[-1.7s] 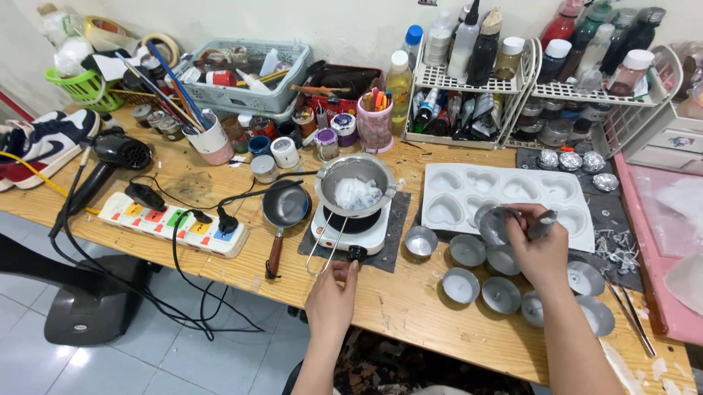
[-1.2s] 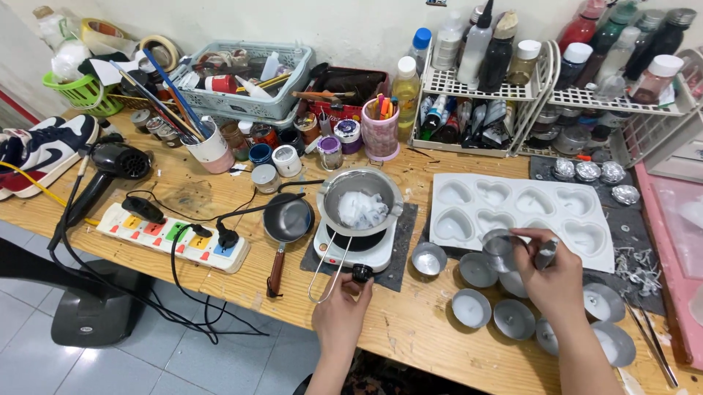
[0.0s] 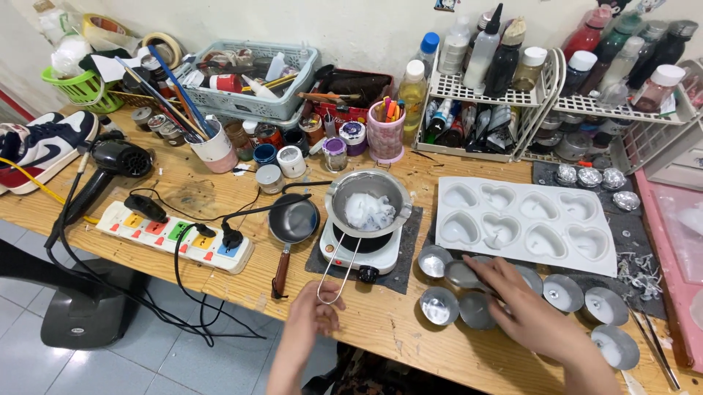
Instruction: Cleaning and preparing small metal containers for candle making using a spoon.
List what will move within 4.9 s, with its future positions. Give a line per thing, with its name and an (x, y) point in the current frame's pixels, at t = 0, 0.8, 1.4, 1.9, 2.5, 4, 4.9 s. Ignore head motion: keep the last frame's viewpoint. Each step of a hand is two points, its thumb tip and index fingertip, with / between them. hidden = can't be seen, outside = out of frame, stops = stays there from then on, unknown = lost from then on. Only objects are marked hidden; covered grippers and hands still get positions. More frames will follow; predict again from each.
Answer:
metal spoon: (479, 284) (372, 214) (356, 211) (356, 196) (354, 210) (565, 223) (575, 228)
steel melting pot with wire handle: (368, 204) (362, 209) (358, 210) (358, 211) (349, 209) (363, 201) (363, 201)
left hand: (320, 293)/(331, 290) (333, 302)/(348, 289) (330, 303)/(348, 289) (330, 312)/(352, 292) (329, 311)/(351, 293) (408, 337)/(400, 316) (454, 331)/(415, 280)
right hand: (483, 302)/(466, 260) (398, 214)/(395, 213) (381, 217)/(378, 215) (382, 208)/(376, 198) (381, 221)/(378, 215) (558, 234)/(540, 237) (571, 238)/(551, 242)

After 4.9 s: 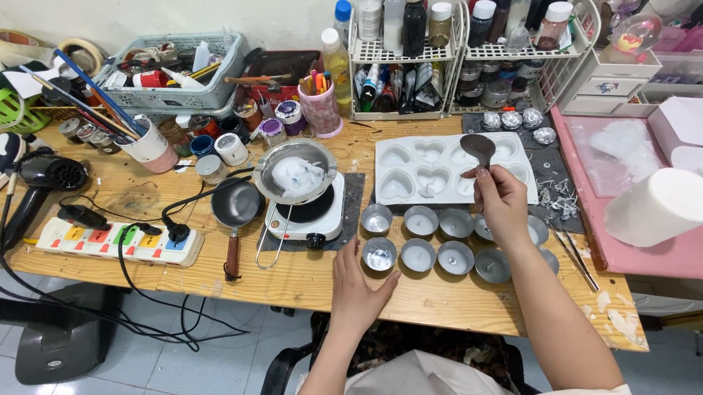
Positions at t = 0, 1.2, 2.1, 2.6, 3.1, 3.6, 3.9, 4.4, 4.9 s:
metal spoon: (482, 160) (520, 158) (453, 209) (449, 219) (450, 225) (453, 231) (455, 231) (460, 214) (450, 230)
small round metal tin: (376, 219) (402, 191) (405, 185) (401, 195) (398, 202) (394, 214) stops
left hand: (396, 274)/(355, 236) (418, 210)/(400, 167) (414, 190)/(404, 162) (387, 174)/(404, 174) (384, 175)/(407, 185) (386, 184)/(408, 201) (387, 188)/(410, 208) (387, 188)/(411, 207) (387, 186)/(409, 200)
right hand: (480, 170)/(466, 178) (505, 163)/(492, 164) (443, 202)/(438, 188) (435, 208)/(431, 197) (431, 215)/(425, 203) (435, 220)/(428, 210) (435, 222)/(429, 214) (445, 211)/(436, 207) (430, 220)/(422, 209)

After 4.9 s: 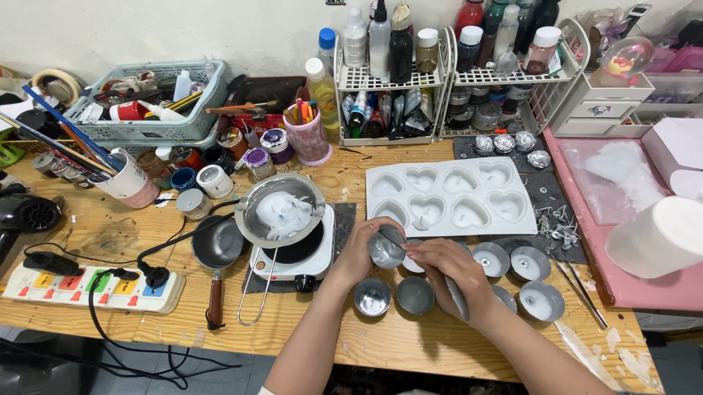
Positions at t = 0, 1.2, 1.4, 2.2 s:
metal spoon: (442, 276) (446, 274) (439, 265) (333, 230)
small round metal tin: (386, 248) (389, 246) (383, 242) (282, 199)
left hand: (374, 225)/(399, 238) (377, 220)/(398, 229) (370, 218)/(392, 225) (279, 196)/(288, 180)
right hand: (421, 265)/(412, 255) (426, 274)/(412, 258) (423, 263)/(409, 250) (321, 233)/(295, 220)

